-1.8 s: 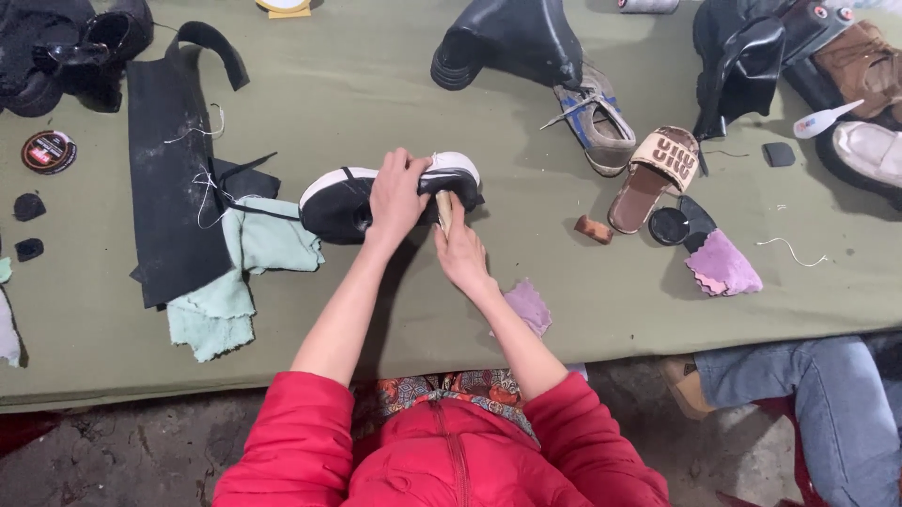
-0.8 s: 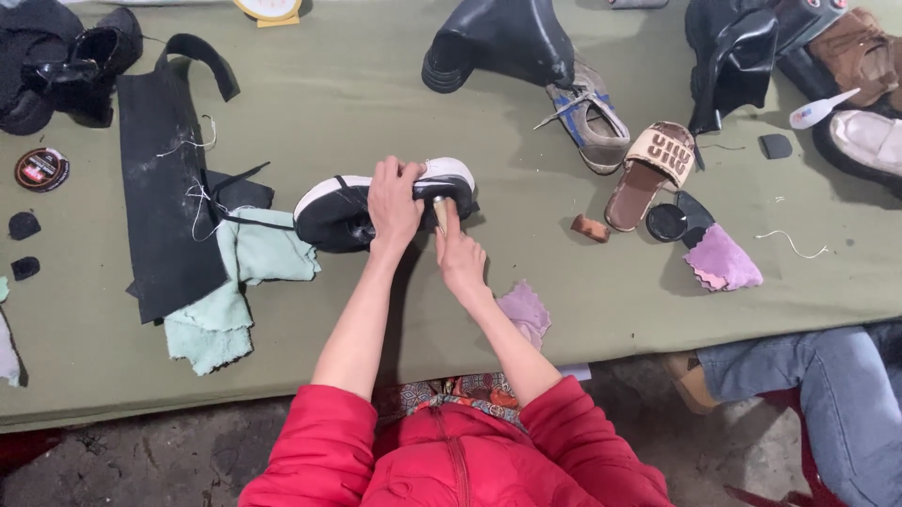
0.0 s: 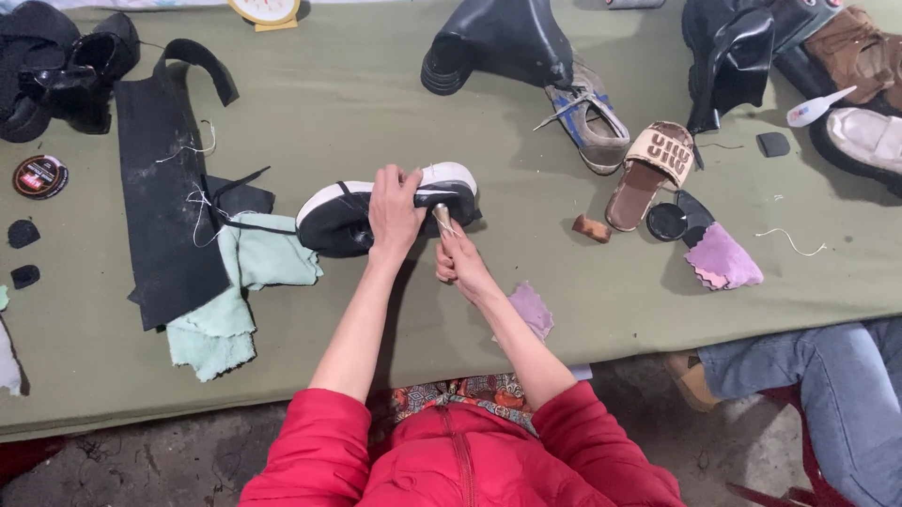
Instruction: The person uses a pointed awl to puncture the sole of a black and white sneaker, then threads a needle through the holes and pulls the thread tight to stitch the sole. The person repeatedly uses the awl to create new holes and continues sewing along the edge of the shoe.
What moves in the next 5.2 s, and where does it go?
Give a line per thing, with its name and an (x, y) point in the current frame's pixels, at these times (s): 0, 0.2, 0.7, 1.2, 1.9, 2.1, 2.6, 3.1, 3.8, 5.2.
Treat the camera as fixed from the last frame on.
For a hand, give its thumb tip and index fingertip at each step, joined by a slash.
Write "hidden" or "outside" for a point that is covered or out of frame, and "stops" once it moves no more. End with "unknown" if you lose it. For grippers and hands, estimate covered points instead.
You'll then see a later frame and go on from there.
left hand: (418, 198)/(418, 183) (419, 202)/(418, 179) (417, 202)/(416, 177) (415, 206)/(416, 179) (415, 201)/(416, 179) (414, 200)/(415, 178) (413, 195)/(415, 180) (417, 207)/(415, 182) (437, 215)/(423, 184) (417, 178)/(419, 177)

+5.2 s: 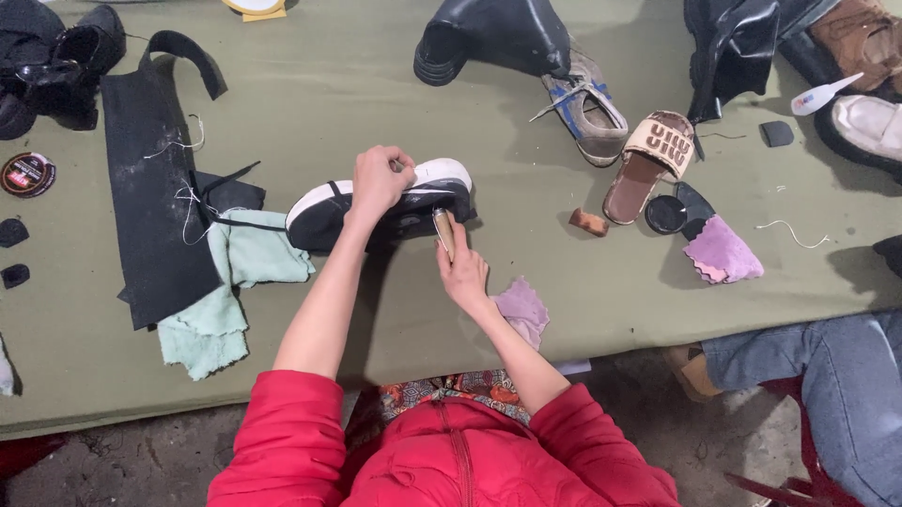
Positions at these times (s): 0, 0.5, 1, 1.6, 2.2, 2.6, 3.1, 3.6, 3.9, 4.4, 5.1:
left hand: (411, 173)/(412, 172) (409, 181)/(412, 181) (409, 177)/(414, 175) (405, 161)/(422, 160) (443, 214)/(430, 151) (418, 215)/(435, 155) (415, 198)/(433, 158) stops
right hand: (440, 243)/(447, 216) (439, 242)/(445, 214) (441, 241)/(446, 211) (441, 241)/(447, 209) (441, 242)/(446, 210) (442, 240)/(444, 211) (448, 240)/(434, 220) (441, 246)/(451, 232) (445, 240)/(438, 242) (446, 249)/(454, 243) (447, 251)/(455, 246)

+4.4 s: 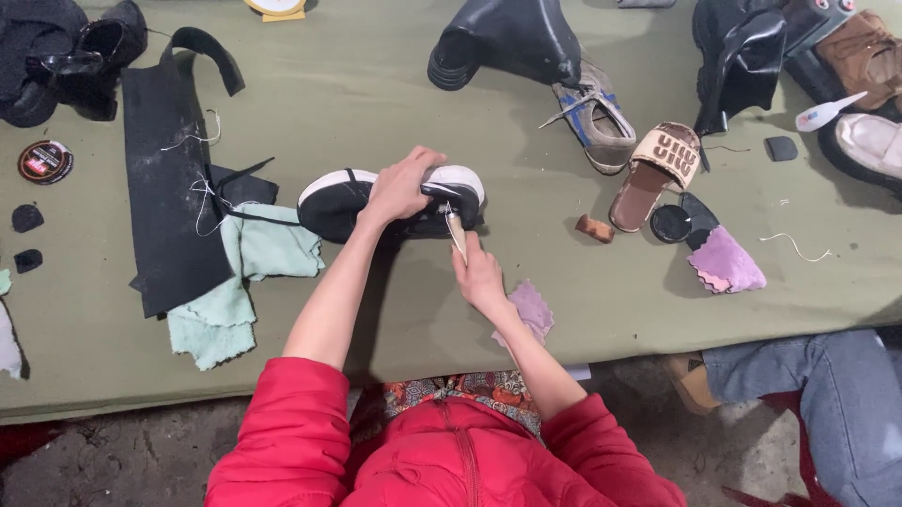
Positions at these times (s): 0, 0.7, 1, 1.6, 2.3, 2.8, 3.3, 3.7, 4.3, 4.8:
left hand: (428, 199)/(443, 164) (429, 201)/(441, 160) (429, 200)/(441, 160) (421, 203)/(426, 177) stops

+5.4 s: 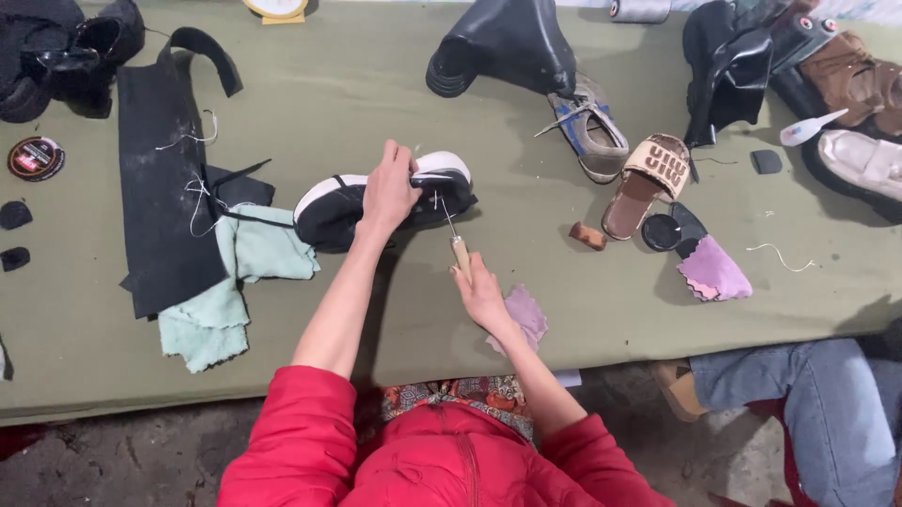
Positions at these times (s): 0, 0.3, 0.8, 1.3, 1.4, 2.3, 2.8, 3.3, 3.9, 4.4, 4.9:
wooden-handled awl: (458, 245) (459, 243) (509, 246) (530, 246) stops
left hand: (415, 192)/(409, 172) (420, 200)/(414, 174) (418, 196)/(412, 171) (421, 197)/(414, 174) (422, 197)/(414, 173) (426, 202)/(421, 187) (426, 200)/(420, 185) (422, 198)/(417, 184) (422, 196)/(416, 181) stops
right hand: (454, 272)/(463, 268) (459, 261)/(452, 267) (512, 262)/(515, 256) (497, 241)/(490, 232) (458, 232)/(451, 223) (444, 217)/(444, 217) (444, 221)/(445, 223) (445, 222)/(446, 223) (443, 214)/(448, 204) (443, 202)/(444, 201) (440, 207)/(443, 206)

